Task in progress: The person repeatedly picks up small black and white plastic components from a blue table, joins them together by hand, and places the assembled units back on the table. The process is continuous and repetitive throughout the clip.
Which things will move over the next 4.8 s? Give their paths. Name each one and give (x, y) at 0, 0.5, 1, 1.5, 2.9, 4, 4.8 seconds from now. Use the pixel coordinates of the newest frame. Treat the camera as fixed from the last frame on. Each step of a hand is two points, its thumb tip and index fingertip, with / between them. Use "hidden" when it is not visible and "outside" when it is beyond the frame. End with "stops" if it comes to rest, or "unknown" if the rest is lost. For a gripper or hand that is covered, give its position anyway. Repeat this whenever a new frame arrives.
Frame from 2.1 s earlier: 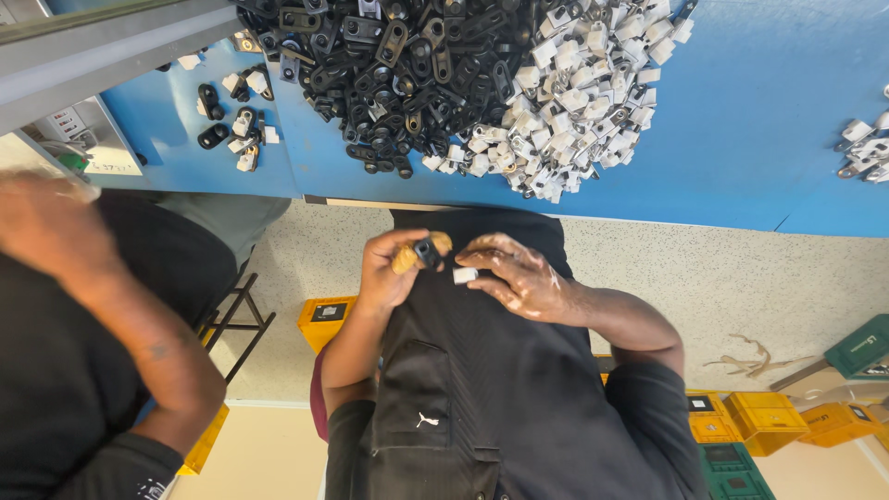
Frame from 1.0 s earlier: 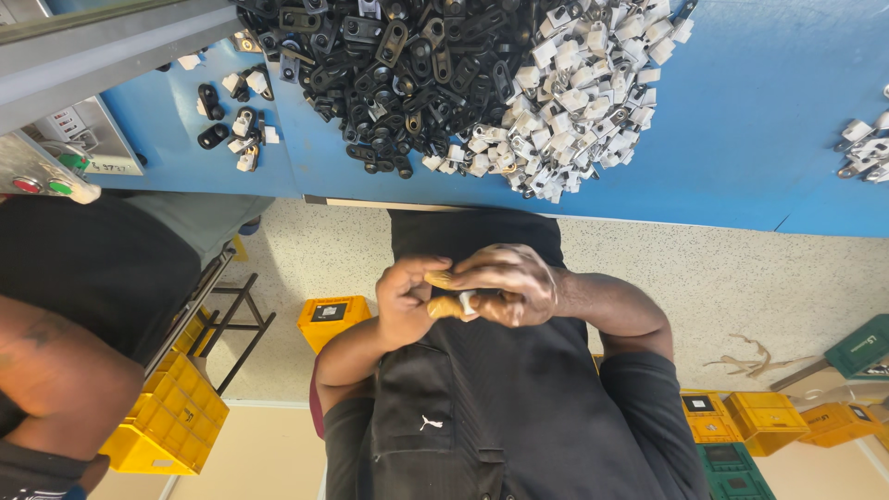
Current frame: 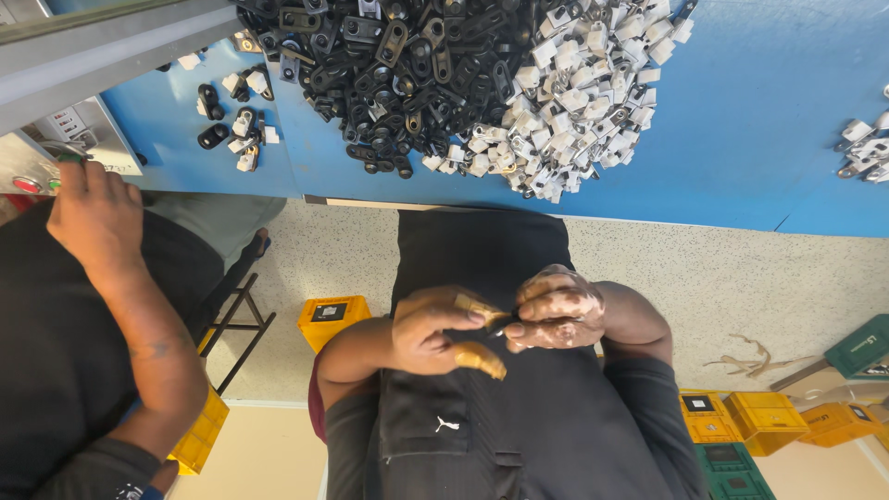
black plastic link: (501, 324) (490, 295) (489, 306) (410, 211) (260, 98) stops
white plastic clip: (501, 328) (498, 306) (502, 322) (422, 205) (273, 110) stops
black plastic link: (361, 151) (361, 151) (361, 151) (361, 151) (474, 247) (478, 295) (470, 293)
white plastic clip: hidden hidden hidden hidden (489, 245) (484, 296) (487, 300)
left hand: (493, 364)/(478, 319) (497, 314)/(482, 286) (488, 316)/(478, 307) (411, 213)/(400, 202) (461, 266)/(471, 222) (477, 294)/(476, 280) (463, 316)/(448, 280)
right hand: (502, 336)/(512, 331) (499, 299)/(527, 304) (497, 307)/(522, 315) (473, 234)/(478, 218) (493, 248)/(499, 239) (490, 283)/(495, 285) (492, 290)/(482, 282)

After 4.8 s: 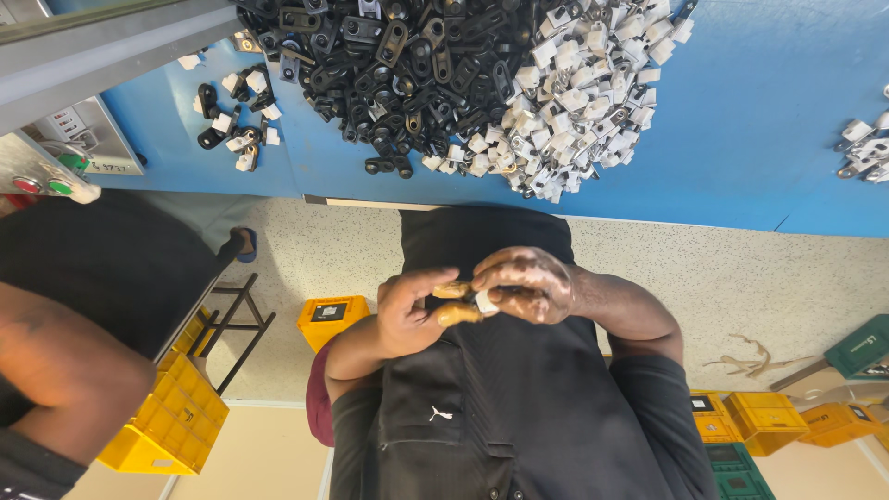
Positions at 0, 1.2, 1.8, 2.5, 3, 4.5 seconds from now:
black plastic link: (469, 294) (471, 289) (451, 254) (218, 108) stops
white plastic clip: (486, 301) (476, 301) (462, 261) (233, 104) stops
black plastic link: (379, 165) (379, 165) (379, 165) (379, 165) (385, 189) (452, 312)
left hand: (463, 317)/(448, 282) (469, 305)/(442, 295) (451, 254)/(446, 232) (372, 187)/(376, 160) (376, 197)/(375, 181) (450, 296)/(463, 289)
right hand: (491, 292)/(481, 283) (474, 296)/(484, 293) (458, 268)/(458, 243) (531, 154)/(514, 126) (513, 179)/(517, 188) (492, 324)/(478, 314)

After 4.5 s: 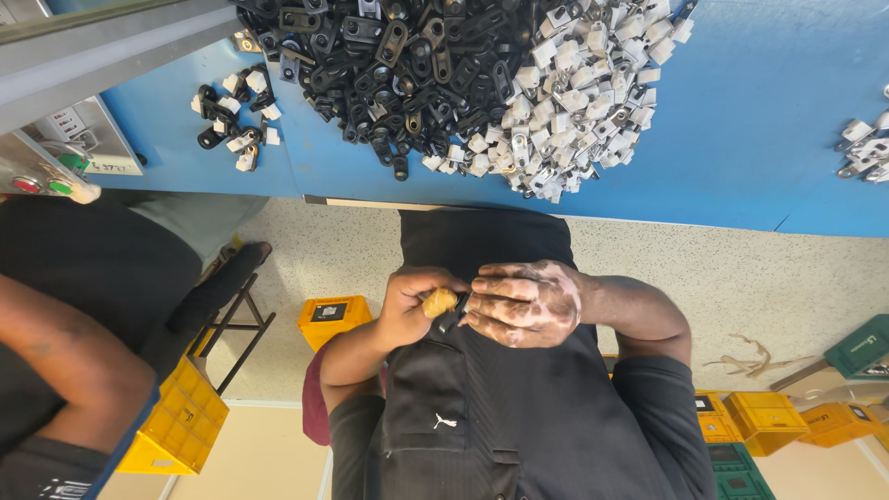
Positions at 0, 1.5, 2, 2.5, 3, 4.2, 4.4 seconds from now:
black plastic link: (450, 314) (489, 310) (475, 297) hidden hidden hidden hidden
white plastic clip: (464, 318) (515, 318) (501, 317) (486, 315) (502, 321) hidden hidden
left hand: (448, 298)/(461, 290) (475, 319)/(469, 313) (482, 324)/(460, 293) (464, 300)/(446, 296) (475, 319)/(461, 308) (340, 178)/(329, 169) (395, 191)/(406, 168)
right hand: (490, 326)/(476, 316) (502, 327)/(510, 308) (499, 313)/(500, 293) (473, 315)/(492, 311) (486, 337)/(510, 310) (523, 159)/(511, 140) (536, 208)/(510, 198)

